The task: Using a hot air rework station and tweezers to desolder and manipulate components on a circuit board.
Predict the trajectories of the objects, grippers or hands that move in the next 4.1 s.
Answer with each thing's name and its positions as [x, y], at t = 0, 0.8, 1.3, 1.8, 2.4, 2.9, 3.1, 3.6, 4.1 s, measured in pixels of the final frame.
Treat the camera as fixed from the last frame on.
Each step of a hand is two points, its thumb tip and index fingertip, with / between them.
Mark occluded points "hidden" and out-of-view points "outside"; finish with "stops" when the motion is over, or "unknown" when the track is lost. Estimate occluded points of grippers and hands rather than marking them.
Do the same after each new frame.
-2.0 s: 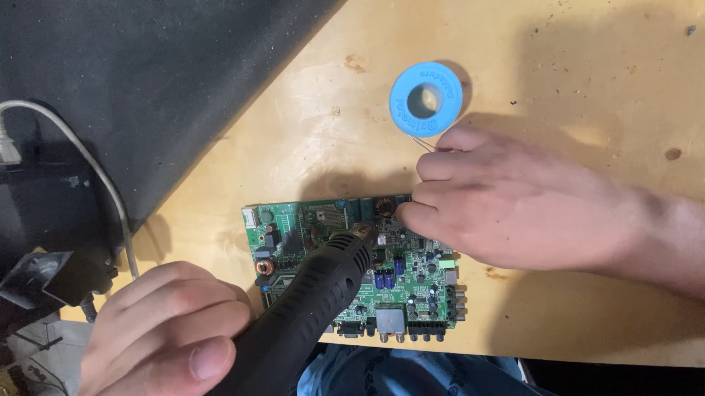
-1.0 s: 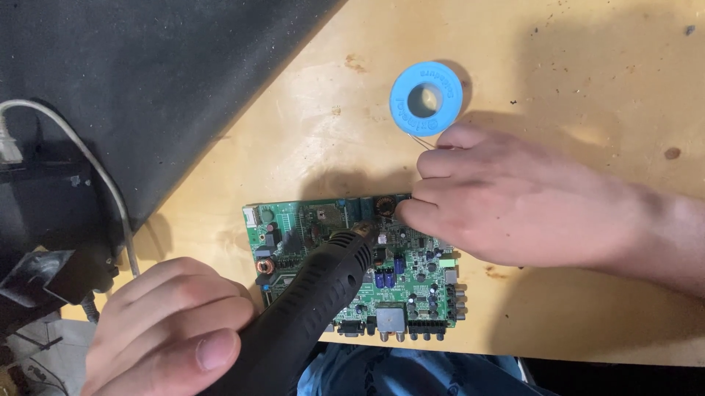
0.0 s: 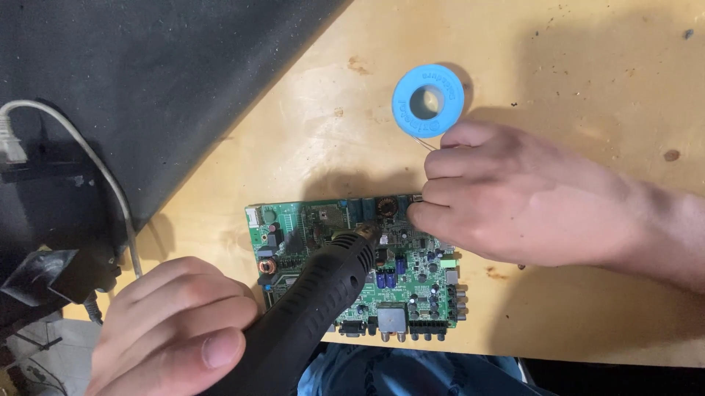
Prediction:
black hot air gun: [302, 319] [298, 321] [298, 321] [299, 321] [298, 321] [299, 321] [292, 324] [231, 381] [222, 385]
thin solder wire: [427, 145] [427, 145] [427, 145] [426, 144] [427, 145] [427, 144] [433, 142] [452, 149] [467, 145]
left hand: [221, 358]/[241, 337] [219, 360]/[236, 337] [219, 358]/[239, 335] [217, 360]/[241, 333] [218, 359]/[232, 338] [215, 360]/[236, 335] [205, 355]/[231, 327] outside/[220, 317] outside/[225, 313]
right hand: [439, 188]/[464, 216] [433, 190]/[458, 218] [433, 193]/[454, 215] [441, 194]/[449, 212] [438, 192]/[456, 215] [441, 184]/[443, 209] [454, 174]/[457, 205] [484, 152]/[471, 142] [507, 152]/[497, 128]

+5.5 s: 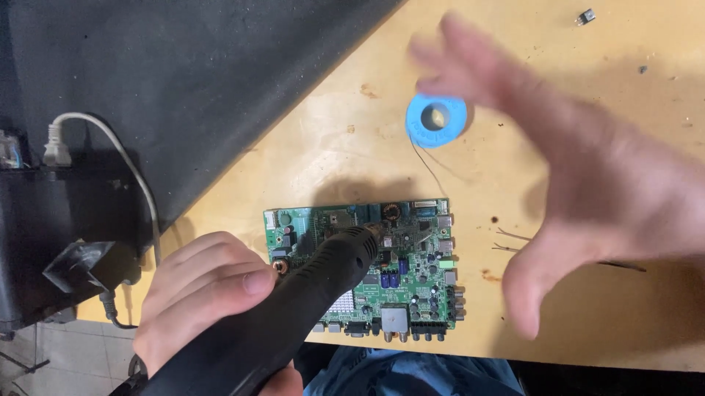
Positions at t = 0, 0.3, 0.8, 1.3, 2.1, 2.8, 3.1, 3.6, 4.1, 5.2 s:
black hot air gun: [275, 319] [279, 318] [282, 310] [320, 282] [319, 290] [318, 288] [320, 284] [319, 279] [319, 283] [318, 286]
thin solder wire: [432, 174] [432, 174] [436, 162] [461, 147] [443, 152] stops
left hand: [303, 369]/[270, 271] [299, 369]/[273, 271] [298, 355]/[271, 275] [264, 306]/[269, 300] [256, 312]/[261, 312] [253, 310]/[261, 306] [253, 310]/[265, 295] [267, 302]/[276, 284] [261, 308]/[268, 291] [256, 311]/[273, 295]
right hand: [514, 334]/[455, 27] [464, 222]/[444, 212] [434, 218]/[420, 208] [452, 206]/[460, 204] [430, 208]/[451, 214] [429, 211]/[456, 216] stops

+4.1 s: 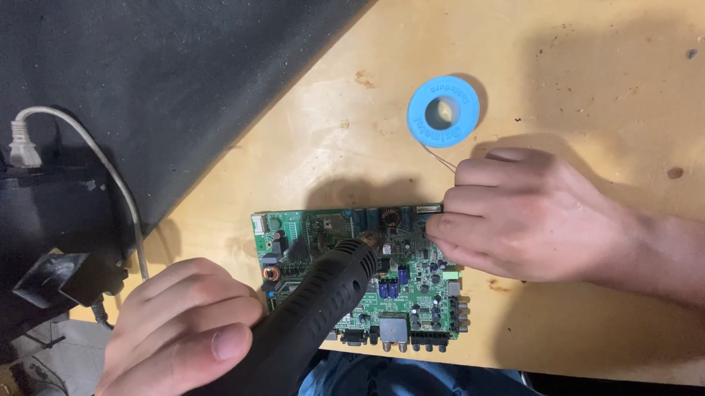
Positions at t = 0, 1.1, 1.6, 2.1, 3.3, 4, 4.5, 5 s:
left hand: [236, 351]/[243, 335] [231, 353]/[250, 335] [233, 356]/[241, 330] [235, 355]/[242, 338] [237, 357]/[239, 338] [252, 355]/[259, 329] [244, 360]/[254, 332] [241, 355]/[249, 335]
right hand: [429, 225]/[464, 231] [426, 225]/[464, 233] [427, 223]/[475, 238] stops

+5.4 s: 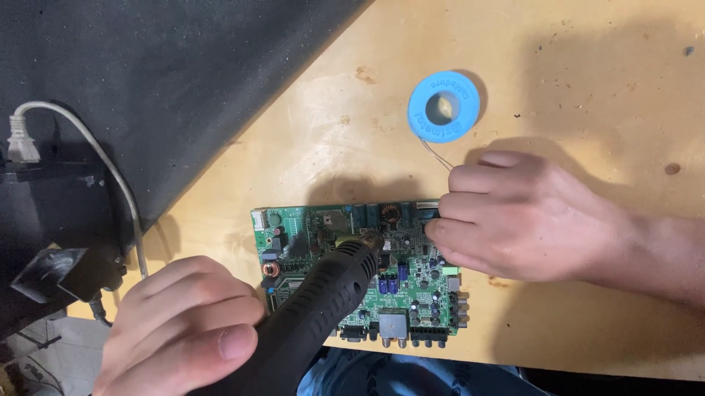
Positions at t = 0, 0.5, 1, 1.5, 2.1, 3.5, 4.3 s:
black hot air gun: [304, 320] [302, 320] [301, 320] [299, 320] [297, 320] [272, 340] [186, 365]
thin solder wire: [441, 160] [439, 159] [440, 158] [438, 159] [433, 165] [431, 163] [365, 194]
left hand: [241, 349]/[248, 328] [241, 339]/[241, 325] [240, 347]/[242, 328] [236, 353]/[239, 335] [231, 350]/[237, 334] [279, 387]/[241, 315] [281, 346]/[84, 368]
right hand: [427, 221]/[478, 235] [425, 221]/[462, 233] [427, 218]/[464, 228] [424, 229]/[440, 227] [436, 219]/[427, 217] [438, 177]/[427, 178] unknown

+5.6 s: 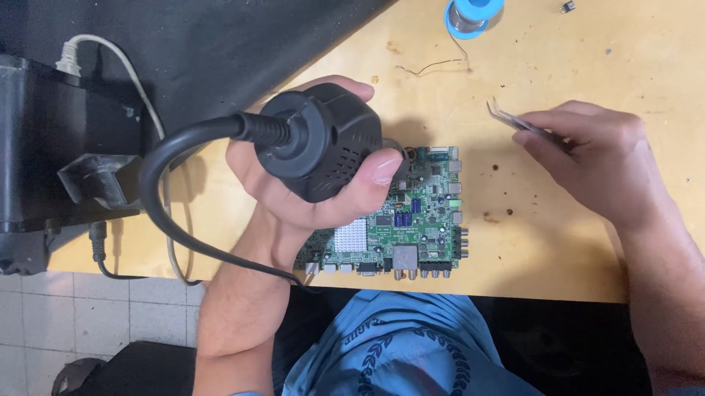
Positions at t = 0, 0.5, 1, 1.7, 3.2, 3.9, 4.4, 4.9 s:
black hot air gun: [328, 143] [328, 150] [324, 153] [279, 181] [276, 183] [277, 184] [317, 157] [320, 155]
curved metal tweezers: [529, 128] [507, 132] [496, 158] [452, 168] [451, 165] [455, 166] [527, 101] [476, 79]
left hand: [396, 154]/[358, 118] [394, 166]/[342, 115] [396, 160]/[368, 100] [353, 144]/[343, 117] [334, 157]/[325, 130] [334, 154]/[324, 127] [406, 158]/[381, 95] [399, 173]/[371, 104]
right hand: [524, 135]/[522, 126] [513, 146]/[505, 140] [486, 166]/[480, 143] [455, 178]/[458, 165] [460, 172]/[459, 165] [465, 177]/[465, 163] [528, 108]/[536, 101] [443, 173]/[469, 91]

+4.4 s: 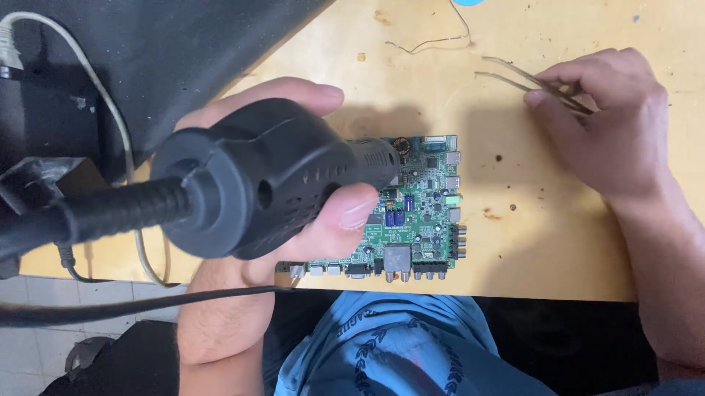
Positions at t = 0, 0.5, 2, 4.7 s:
black hot air gun: [275, 176] [276, 177] [517, 91] [484, 111]
curved metal tweezers: [535, 85] [474, 70] stops
left hand: [384, 175]/[354, 94] [374, 197]/[339, 110] [134, 328]/[144, 311] unknown
right hand: [536, 91]/[545, 83] [433, 180]/[464, 85] [453, 129]/[479, 85] [455, 146]/[466, 84]

